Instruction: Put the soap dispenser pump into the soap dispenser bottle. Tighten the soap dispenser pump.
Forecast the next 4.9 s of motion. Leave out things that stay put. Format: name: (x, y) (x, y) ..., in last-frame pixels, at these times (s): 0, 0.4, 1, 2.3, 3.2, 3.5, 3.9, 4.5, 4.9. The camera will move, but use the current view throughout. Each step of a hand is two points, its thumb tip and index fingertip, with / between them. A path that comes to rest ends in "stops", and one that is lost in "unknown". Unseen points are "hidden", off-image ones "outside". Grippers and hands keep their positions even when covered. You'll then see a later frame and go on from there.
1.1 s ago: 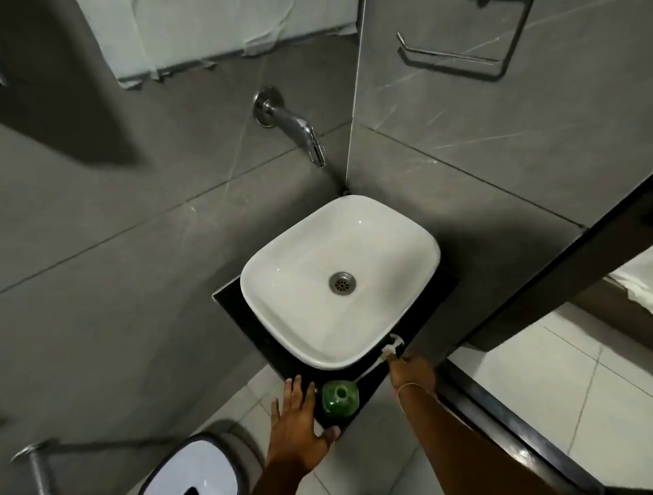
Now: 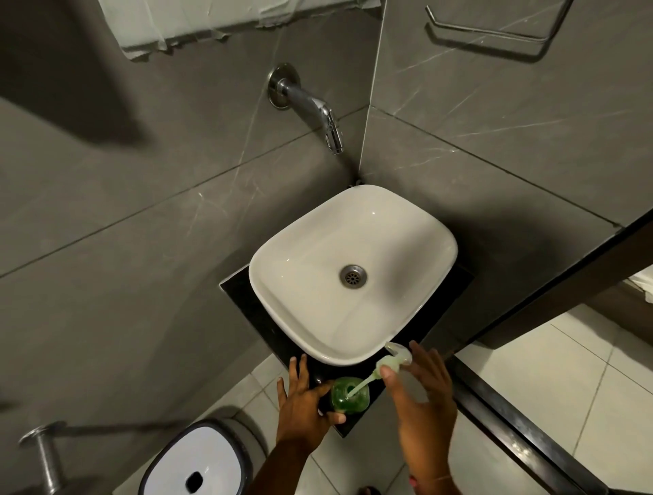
white soap dispenser pump: (389, 362) (380, 363) (350, 384) stops
left hand: (345, 418)/(336, 383) (345, 417)/(337, 381) (344, 416)/(337, 380) (338, 415)/(332, 396) (338, 413)/(333, 392) (339, 413)/(332, 392) (336, 412)/(333, 389) (336, 413)/(333, 393) (343, 413)/(333, 384)
right hand: (377, 374)/(387, 366) (370, 373)/(379, 355) (343, 398)/(358, 387) (325, 395)/(358, 394) (330, 398)/(355, 386) (330, 395)/(360, 390) (329, 395)/(355, 389) (325, 394)/(358, 395) (361, 393)/(367, 374)

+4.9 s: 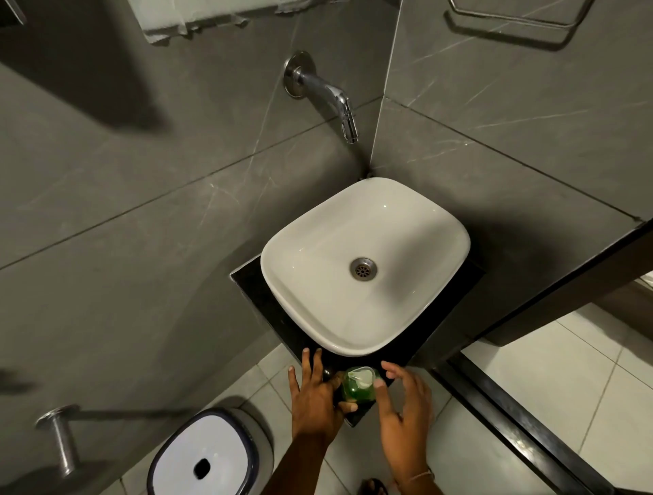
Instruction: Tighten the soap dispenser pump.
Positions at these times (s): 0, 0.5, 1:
right hand: (373, 383)/(379, 364) (369, 372)/(365, 367) (367, 367)/(359, 365)

